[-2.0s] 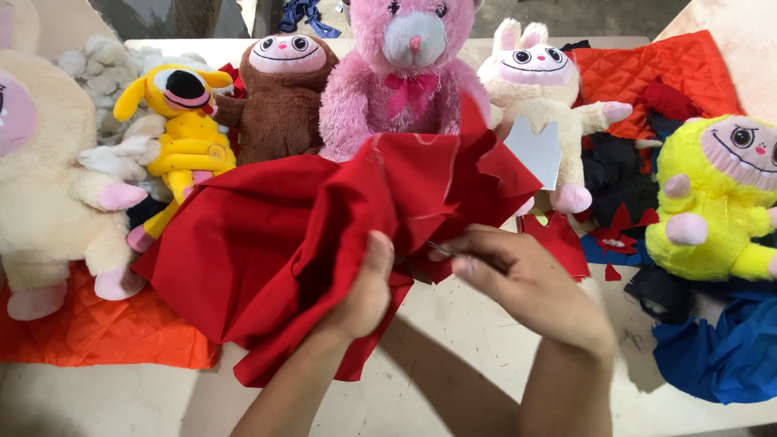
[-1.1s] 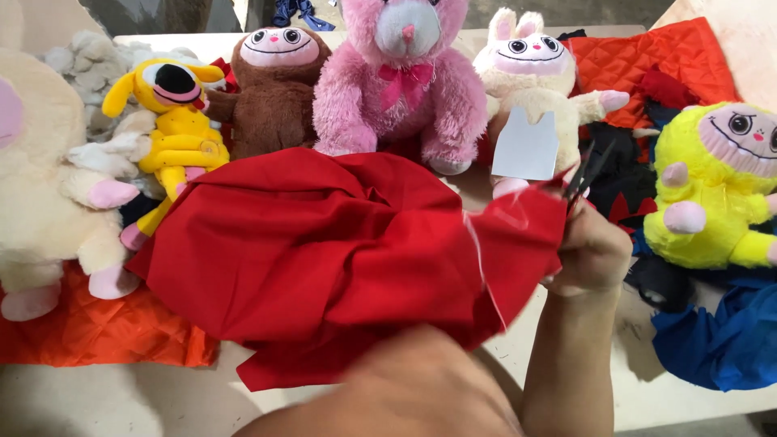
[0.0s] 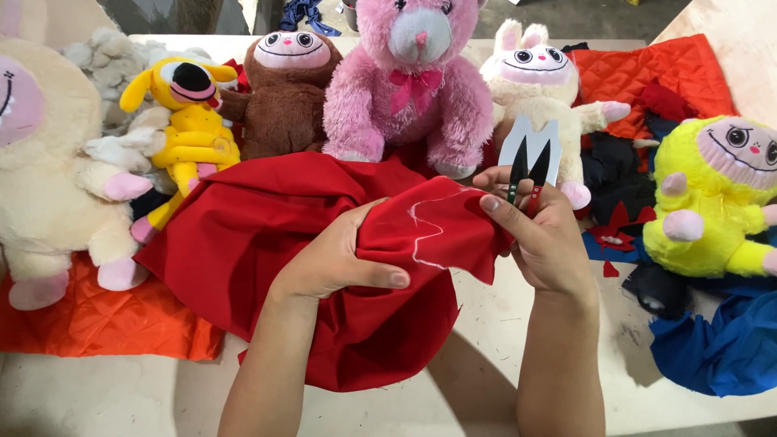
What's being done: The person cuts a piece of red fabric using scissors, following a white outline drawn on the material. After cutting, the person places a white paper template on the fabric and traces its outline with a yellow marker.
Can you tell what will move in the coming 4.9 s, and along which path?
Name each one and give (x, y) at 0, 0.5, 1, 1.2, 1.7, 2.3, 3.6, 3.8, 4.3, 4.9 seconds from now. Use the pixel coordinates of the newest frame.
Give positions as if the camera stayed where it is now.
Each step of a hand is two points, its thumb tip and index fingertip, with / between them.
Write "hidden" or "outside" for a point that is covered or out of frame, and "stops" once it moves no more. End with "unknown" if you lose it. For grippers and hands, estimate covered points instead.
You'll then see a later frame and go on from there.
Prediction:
small black thread scissors: (524, 182) (476, 252) (426, 246) (424, 244) (422, 241) (427, 244) (421, 238) (420, 238) (421, 238) (427, 247)
left hand: (401, 284)/(416, 212) (354, 243)/(342, 167) (359, 245)/(354, 171) (359, 243)/(357, 173) (363, 243)/(360, 178) (360, 245)/(358, 179) (362, 245)/(357, 179) (364, 245)/(359, 180) (368, 249)/(365, 185) (373, 258)/(375, 192)
right hand: (486, 195)/(481, 179) (472, 251)/(459, 251) (439, 234)/(431, 271) (441, 227)/(433, 271) (438, 225)/(443, 272) (441, 228)/(446, 271) (436, 218)/(431, 267) (437, 219)/(429, 267) (436, 218)/(430, 267) (440, 227)/(447, 277)

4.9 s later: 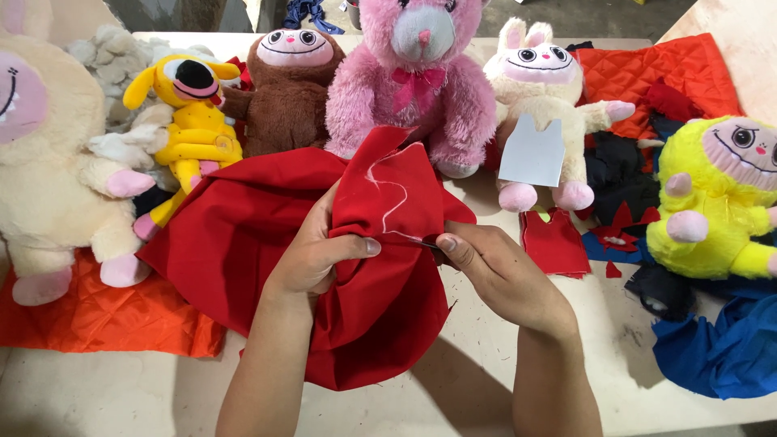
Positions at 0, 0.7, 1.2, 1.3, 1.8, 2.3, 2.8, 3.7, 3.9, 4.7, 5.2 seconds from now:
small black thread scissors: (429, 245) (429, 243) (429, 245) (429, 243) (430, 240) (432, 241) (428, 239) (477, 255) (440, 248) (429, 239) (428, 242)
left hand: (373, 256)/(376, 189) (379, 254)/(380, 190) (381, 257)/(387, 192) (380, 258)/(387, 192) (376, 254)/(384, 183) (386, 240)/(382, 169) (389, 245)/(385, 171) (399, 243)/(392, 175) (400, 246)/(395, 177) (405, 251)/(402, 180) (403, 253)/(402, 182)
right hand: (442, 224)/(448, 275) (442, 220)/(446, 271) (441, 224)/(451, 270) (441, 223)/(450, 271) (443, 222)/(447, 269) (440, 223)/(451, 271) (439, 221)/(446, 271) (493, 252)/(479, 251) (457, 246)/(454, 257) (443, 226)/(455, 257) (444, 230)/(449, 253)

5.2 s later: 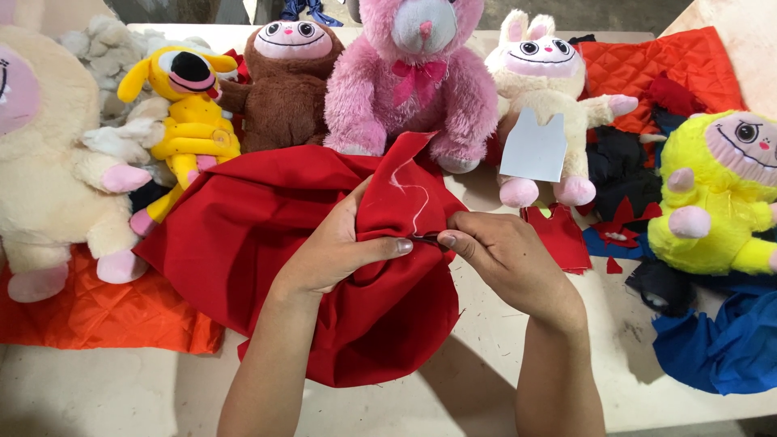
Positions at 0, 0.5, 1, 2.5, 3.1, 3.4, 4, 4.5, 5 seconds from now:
small black thread scissors: (431, 239) (433, 237) (435, 234) (537, 213) (491, 193) (475, 188) (465, 235) (439, 244) (438, 236)
left hand: (406, 251)/(405, 178) (403, 252)/(406, 181) (401, 250)/(402, 177) (405, 214)/(369, 203) (399, 258)/(395, 191) (379, 239)/(402, 228) (385, 236)/(377, 184) (403, 261)/(408, 201) (409, 264)/(409, 196)
right hand: (447, 227)/(452, 251) (448, 228)/(455, 255) (452, 227)/(455, 256) (488, 194)/(504, 195) (450, 195)/(457, 196) (442, 190)/(445, 192) (483, 245)/(473, 225) (456, 228)/(462, 253) (455, 220)/(468, 253)

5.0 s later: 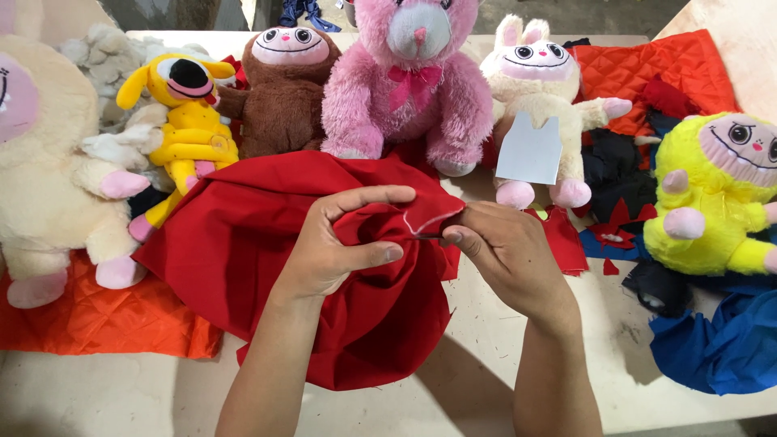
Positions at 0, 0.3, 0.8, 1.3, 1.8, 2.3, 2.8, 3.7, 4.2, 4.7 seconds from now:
small black thread scissors: (433, 238) (432, 236) (426, 224) (427, 221) (442, 220) (524, 189) (499, 195) (469, 184) (427, 230) (423, 218)
left hand: (405, 266)/(404, 199) (410, 262)/(402, 190) (412, 253)/(396, 181) (417, 254)/(403, 180) (410, 247)/(391, 174) (406, 203)/(407, 174) (415, 243)/(373, 149) (426, 242)/(419, 190) (399, 226)/(392, 164) (405, 226)/(381, 159)
right hand: (450, 222)/(464, 254) (441, 215)/(451, 254) (443, 207)/(434, 249) (445, 203)/(431, 244) (469, 203)/(447, 245) (484, 188)/(485, 202) (467, 219)/(456, 205) (476, 188)/(458, 199) (449, 223)/(434, 257) (440, 220)/(412, 225)

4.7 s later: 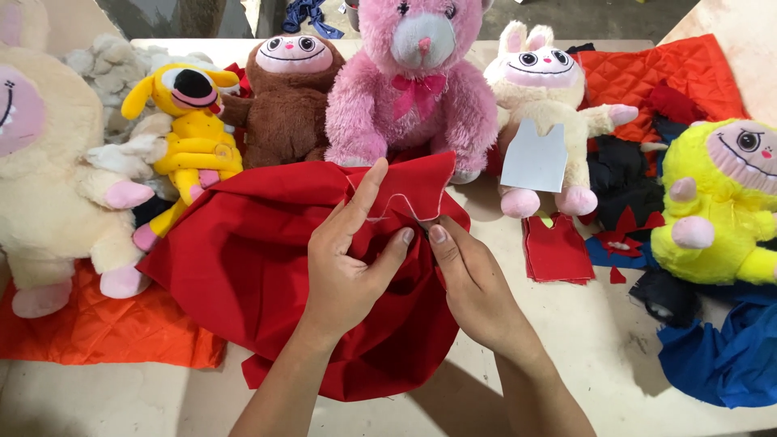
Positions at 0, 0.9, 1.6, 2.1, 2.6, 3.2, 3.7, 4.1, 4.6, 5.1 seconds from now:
left hand: (408, 236)/(383, 168) (416, 238)/(388, 168) (422, 243)/(390, 173) (420, 243)/(382, 166) (425, 244)/(387, 166) (419, 241)/(378, 163) (419, 242)/(379, 166) (425, 250)/(390, 171) (422, 250)/(392, 169) (407, 260)/(392, 174)
right hand: (443, 230)/(414, 233) (448, 219)/(406, 209) (445, 222)/(407, 204) (447, 225)/(406, 220) (449, 224)/(405, 240) (444, 226)/(409, 210) (444, 227)/(412, 212) (441, 221)/(411, 198) (441, 223)/(410, 208) (441, 227)/(406, 237)

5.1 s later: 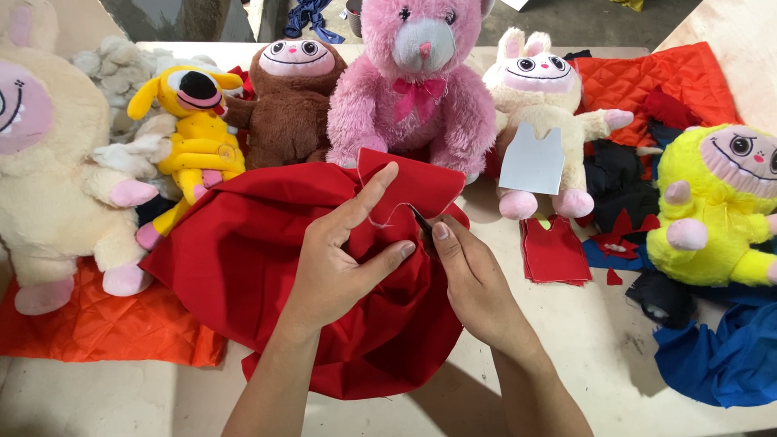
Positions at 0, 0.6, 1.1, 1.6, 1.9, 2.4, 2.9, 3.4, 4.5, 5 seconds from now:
small black thread scissors: (426, 223) (432, 229) (431, 238) (428, 247) (426, 261) (454, 254) (484, 248) (515, 241) (449, 264) (445, 265)
left hand: (408, 257)/(394, 173) (412, 275)/(413, 190) (406, 287)/(420, 202) (394, 296)/(419, 212) (392, 304)/(420, 229) (377, 328)/(423, 265) (379, 330)/(425, 265) (414, 260)/(419, 190) (432, 295)/(449, 225) (430, 296)/(446, 224)
right hand: (441, 225)/(407, 235) (449, 229)/(429, 255) (450, 236)/(442, 272) (447, 245)/(432, 263) (446, 258)/(426, 260) (438, 294)/(423, 279) (429, 279)/(418, 286) (537, 227)/(495, 247) (456, 227)/(490, 275) (449, 225)/(482, 272)

